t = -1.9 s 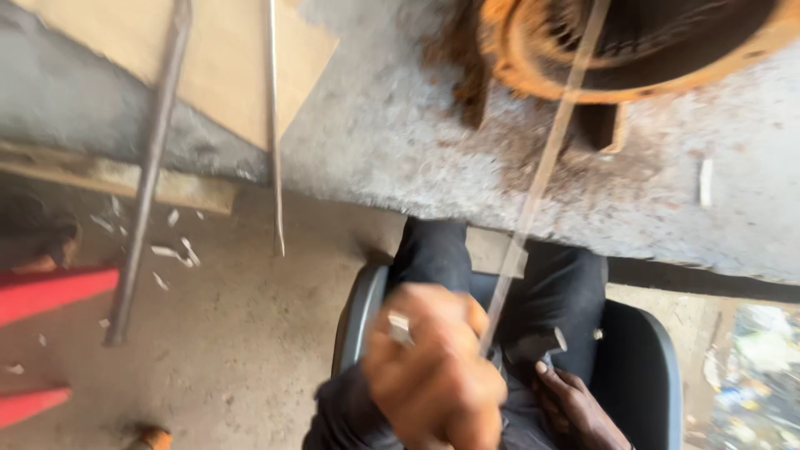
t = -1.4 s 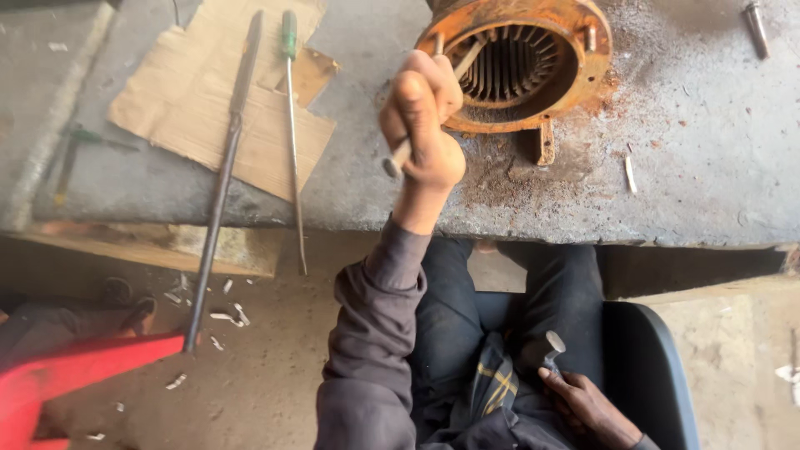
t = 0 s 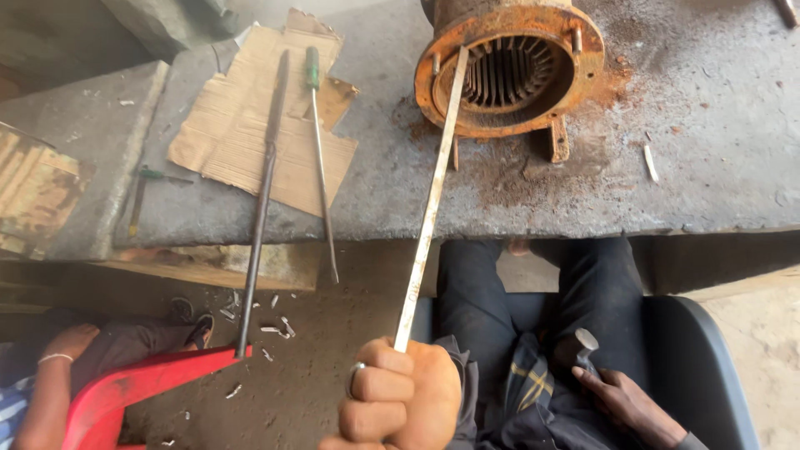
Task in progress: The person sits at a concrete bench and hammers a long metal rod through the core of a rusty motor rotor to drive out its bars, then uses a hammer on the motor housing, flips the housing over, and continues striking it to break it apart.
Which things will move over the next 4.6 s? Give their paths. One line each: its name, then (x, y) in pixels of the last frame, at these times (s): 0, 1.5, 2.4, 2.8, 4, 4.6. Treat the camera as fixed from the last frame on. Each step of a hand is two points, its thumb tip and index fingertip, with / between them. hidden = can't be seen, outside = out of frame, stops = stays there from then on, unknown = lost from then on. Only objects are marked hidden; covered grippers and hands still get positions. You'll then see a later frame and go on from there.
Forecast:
long flat metal rod: (426, 231) (445, 246) (442, 224) (434, 228) (448, 214) (446, 212)
heavy steel hammer: (578, 356) (581, 351) (580, 349) (503, 436) (490, 431) (493, 408)
left hand: (370, 435)/(391, 427) (482, 443)/(451, 356) (474, 305)/(465, 311) (467, 315)/(465, 299) (490, 281)/(475, 293) (478, 281)/(475, 287)
right hand: (573, 366)/(586, 393) (574, 364)/(589, 389) (573, 369)/(581, 374) (525, 445)/(521, 407) (489, 433)/(496, 392) (504, 421)/(504, 384)

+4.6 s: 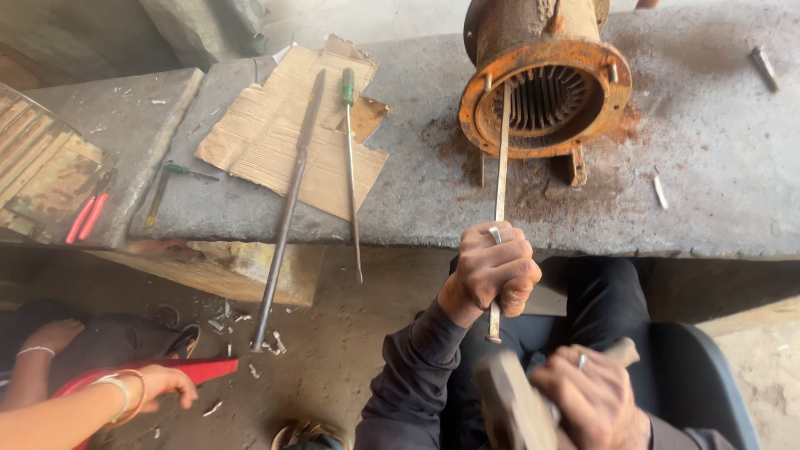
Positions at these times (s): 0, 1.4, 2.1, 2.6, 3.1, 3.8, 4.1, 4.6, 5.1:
long flat metal rod: (501, 206) (502, 183) (514, 212) (527, 248) (527, 239) (539, 226) (532, 226) (527, 219) (529, 215)
heavy steel hammer: (529, 400) (542, 393) (581, 380) (575, 390) (576, 395) outside outside (628, 446) outside
left hand: (533, 267)/(521, 278) (533, 227)/(519, 245) (546, 280)/(530, 292) (568, 427)/(543, 372) (592, 370)/(557, 343) (622, 298)/(605, 299) (612, 290)/(593, 297) (600, 279)/(586, 294) (603, 282)/(589, 286)
right hand: (539, 413)/(541, 375) (539, 385)/(544, 351) (581, 399)/(584, 406) (571, 403)/(570, 399) (572, 408)/(574, 405) (641, 432)/(658, 400) (583, 444)/(604, 421) (600, 418)/(621, 412) (616, 428)/(643, 389)

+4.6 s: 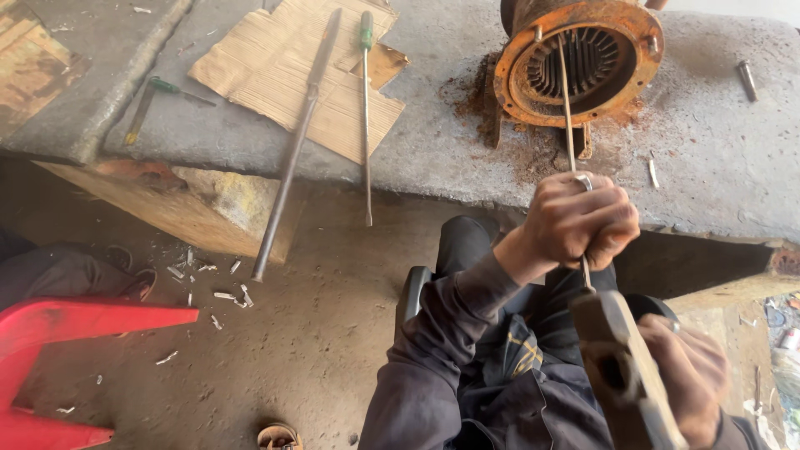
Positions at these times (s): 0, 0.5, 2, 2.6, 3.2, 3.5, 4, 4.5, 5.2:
long flat metal rod: (572, 160) (570, 160) (558, 142) (565, 221) (559, 202) (560, 199) (561, 200) (560, 195) (577, 190)
heavy steel hammer: (629, 369) (655, 387) (646, 347) (715, 381) (690, 386) (682, 389) (670, 384) (661, 380) (690, 392)
left hand: (635, 217)/(615, 234) (633, 223)/(616, 229) (583, 188)/(578, 203) (625, 354)/(591, 322) (617, 346)/(589, 309) (615, 339)/(590, 304) (607, 340)/(587, 306) (602, 333)/(584, 304) (663, 311)/(619, 291)
right hand: (603, 348)/(627, 340) (613, 359)/(644, 324) (610, 345)/(632, 327) (664, 384)/(672, 379) (679, 374)/(680, 356) (699, 377)/(660, 363) (632, 390)/(652, 376) (623, 381)/(651, 356) (651, 394)/(666, 371)

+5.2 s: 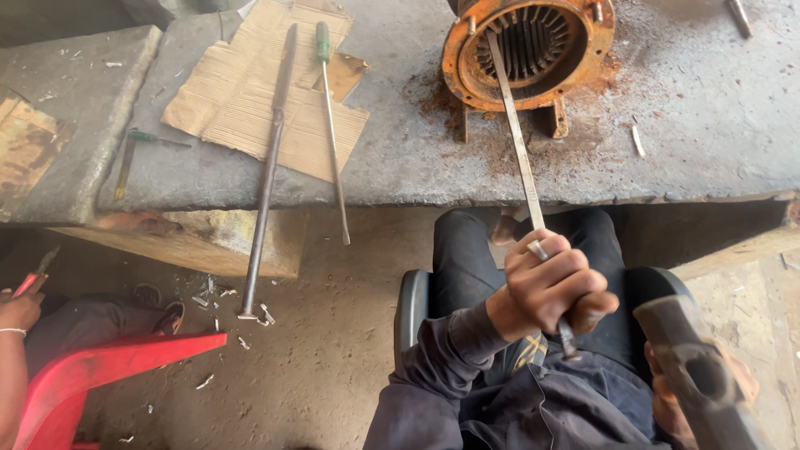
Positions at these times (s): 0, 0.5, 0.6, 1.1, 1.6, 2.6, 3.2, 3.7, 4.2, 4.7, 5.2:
long flat metal rod: (529, 188) (549, 185) (552, 184) (550, 182) (538, 180) (544, 205) (549, 170) (552, 168) (538, 158) (534, 152) (532, 147)
heavy steel hammer: (700, 370) (647, 388) (686, 407) (629, 392) (624, 402) (776, 387) (742, 400) (605, 414) (576, 369) (614, 413) (567, 373)
left hand: (626, 310)/(587, 288) (635, 263)/(604, 260) (647, 272)/(612, 251) (621, 243)/(602, 249) (583, 229)/(588, 249) (595, 299)/(591, 309) (605, 232)/(591, 247) (601, 224)/(593, 234) (576, 218)/(573, 232) (563, 202)/(563, 221) (557, 205)/(555, 214)
right hand: (658, 376)/(673, 349) (629, 372)/(641, 360) (642, 375)/(652, 370) (610, 382)/(635, 357) (590, 375)/(613, 355) (749, 422)/(707, 368) (702, 395)/(703, 358) (584, 392)/(600, 360) (577, 370)/(590, 344) (582, 379)/(605, 351) (563, 357)/(574, 328)

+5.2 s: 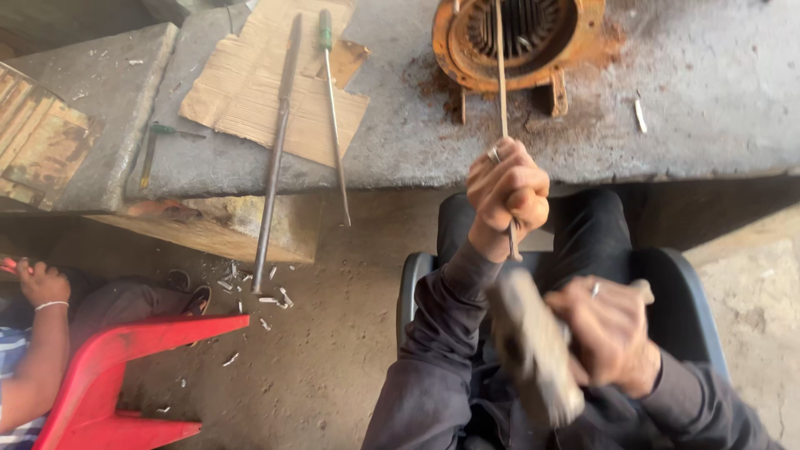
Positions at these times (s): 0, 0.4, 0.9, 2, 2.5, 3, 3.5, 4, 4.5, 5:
long flat metal rod: (505, 122) (501, 120) (502, 114) (493, 70) (503, 155) (500, 193) (467, 189) (457, 199) (436, 199) (432, 220)
heavy steel hammer: (545, 344) (544, 350) (545, 364) (576, 292) (605, 333) (600, 323) (587, 328) (588, 332) stops
left hand: (526, 179)/(533, 189) (524, 166)/(531, 184) (521, 153)/(527, 178) (504, 104)/(514, 114) (539, 248)/(520, 235) (532, 285)/(509, 250) (462, 282)/(441, 246) (401, 285)/(418, 266) (412, 259)/(415, 257) (408, 275)/(393, 270)
right hand: (542, 329)/(553, 301) (537, 331)/(549, 299) (545, 342)/(550, 301) (566, 309)/(575, 268) (614, 353)/(618, 327) (598, 334)/(596, 353) (585, 339)/(591, 366) (586, 342)/(592, 372) (585, 345)/(590, 374) (581, 346)/(588, 374)

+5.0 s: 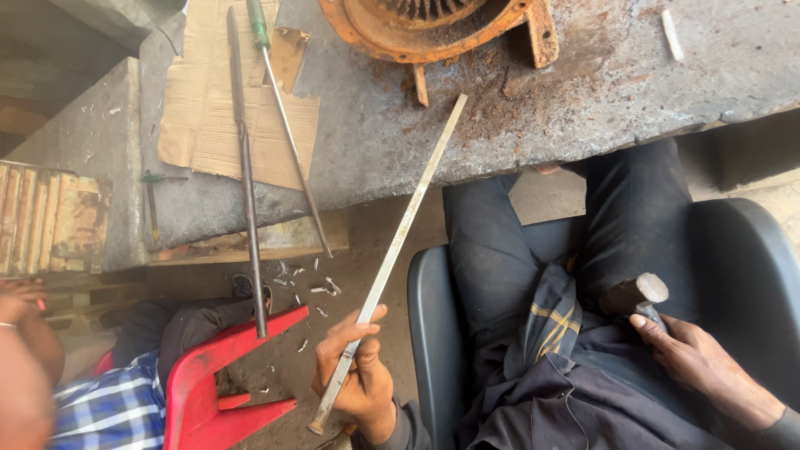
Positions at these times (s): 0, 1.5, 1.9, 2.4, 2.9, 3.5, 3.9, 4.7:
long flat metal rod: (394, 252) (282, 233) (281, 221) (294, 195) (265, 180) (311, 167) (369, 186) (377, 187)
heavy steel hammer: (639, 302) outside outside outside outside outside outside outside
rusty motor housing: (431, 25) (431, 25) (431, 25) (431, 25) (431, 25) outside outside outside
left hand: (369, 337)/(359, 323) (285, 353)/(281, 358) (301, 310)/(293, 284) (295, 291)/(318, 270) (221, 308)/(273, 288) (335, 260)/(337, 274) (417, 261)/(408, 260) (417, 273)/(421, 265)
right hand: (636, 318)/(650, 347) outside outside outside outside outside outside outside

